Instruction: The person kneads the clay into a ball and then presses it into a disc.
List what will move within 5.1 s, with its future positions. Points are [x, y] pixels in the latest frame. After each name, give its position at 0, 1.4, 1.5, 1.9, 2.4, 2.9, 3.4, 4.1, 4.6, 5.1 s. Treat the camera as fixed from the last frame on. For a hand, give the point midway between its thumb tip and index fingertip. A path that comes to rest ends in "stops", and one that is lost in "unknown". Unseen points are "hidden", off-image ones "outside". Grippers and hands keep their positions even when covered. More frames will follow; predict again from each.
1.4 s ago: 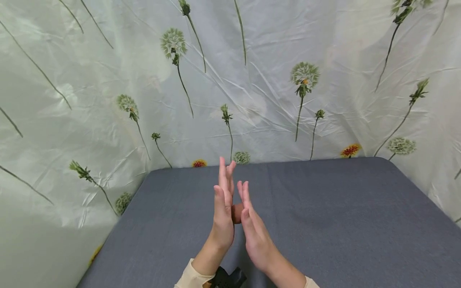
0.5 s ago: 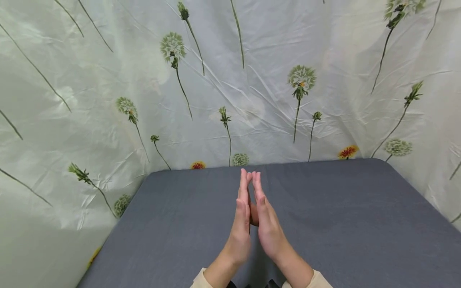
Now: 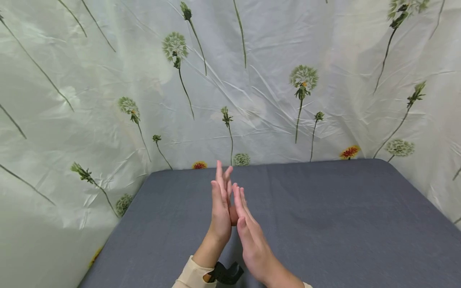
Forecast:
brown clay ball: [234, 216] [257, 215] [263, 216] [236, 217] [256, 216] [232, 220] [256, 227] [235, 219] [262, 217] [237, 219]
left hand: [214, 170] [245, 182] [250, 185] [212, 170] [242, 181] [210, 172] [242, 191] [213, 170] [247, 183] [216, 170]
right hand: [237, 200] [259, 185] [266, 180] [243, 197] [259, 186] [239, 201] [260, 190] [240, 199] [266, 181] [242, 198]

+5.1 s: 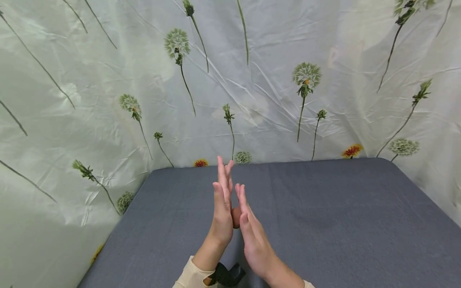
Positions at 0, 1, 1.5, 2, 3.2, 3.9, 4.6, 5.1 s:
brown clay ball: [236, 218] [237, 216] [269, 213] [236, 217] [251, 216] [237, 216] [246, 215] [261, 215]
left hand: [215, 168] [213, 166] [252, 180] [216, 167] [236, 176] [217, 168] [226, 175] [243, 180]
right hand: [242, 197] [243, 196] [274, 174] [241, 196] [253, 188] [242, 196] [253, 189] [263, 183]

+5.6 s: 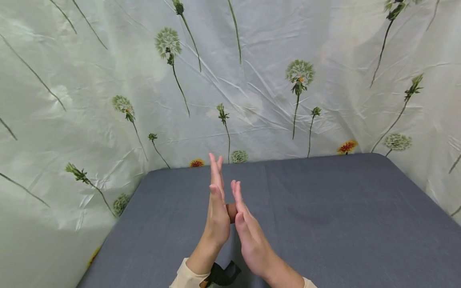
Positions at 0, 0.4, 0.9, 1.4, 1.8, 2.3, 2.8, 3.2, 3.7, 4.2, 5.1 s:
brown clay ball: [232, 213] [251, 210] [232, 212] [260, 210] [239, 212] [258, 210] [237, 211] [247, 210] [240, 210] [256, 210] [247, 208]
left hand: [209, 168] [237, 178] [211, 167] [246, 183] [219, 172] [242, 180] [215, 170] [229, 175] [216, 170] [239, 180] [232, 176]
right hand: [238, 194] [254, 180] [237, 194] [262, 176] [244, 190] [261, 176] [243, 190] [251, 184] [247, 187] [261, 176] [251, 183]

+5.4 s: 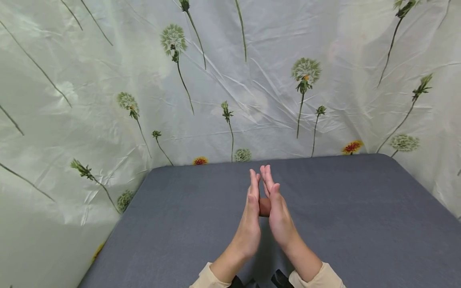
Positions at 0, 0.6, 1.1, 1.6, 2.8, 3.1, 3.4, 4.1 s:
brown clay ball: [264, 207] [256, 208] [246, 209] [258, 207] [266, 207] [243, 208] [243, 207] [236, 207]
left hand: [248, 180] [240, 178] [226, 171] [242, 178] [250, 182] [224, 169] [225, 171] [212, 166]
right hand: [268, 174] [258, 181] [251, 186] [262, 178] [269, 174] [250, 189] [247, 189] [243, 193]

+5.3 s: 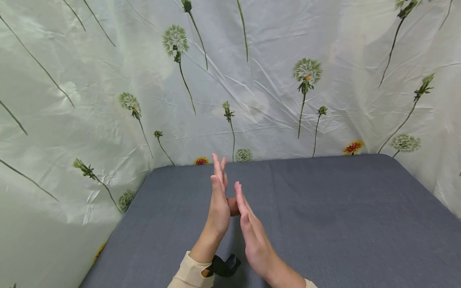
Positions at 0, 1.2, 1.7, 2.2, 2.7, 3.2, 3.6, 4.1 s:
brown clay ball: [234, 206] [254, 204] [246, 204] [260, 204] [239, 204] [262, 204] [237, 203] [256, 204]
left hand: [212, 164] [239, 175] [227, 169] [244, 179] [222, 169] [248, 181] [220, 168] [240, 178]
right hand: [240, 197] [258, 182] [253, 187] [263, 179] [246, 191] [265, 179] [244, 191] [260, 180]

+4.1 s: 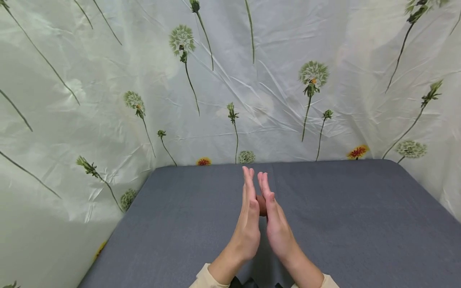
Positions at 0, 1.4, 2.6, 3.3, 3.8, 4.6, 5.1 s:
brown clay ball: [261, 206] [237, 205] [239, 205] [247, 208] [269, 209] [312, 236] [314, 234]
left hand: [246, 181] [217, 166] [218, 167] [224, 168] [223, 176] [229, 197] [222, 191]
right hand: [265, 182] [243, 198] [237, 198] [240, 205] [263, 207] [308, 237] [309, 227]

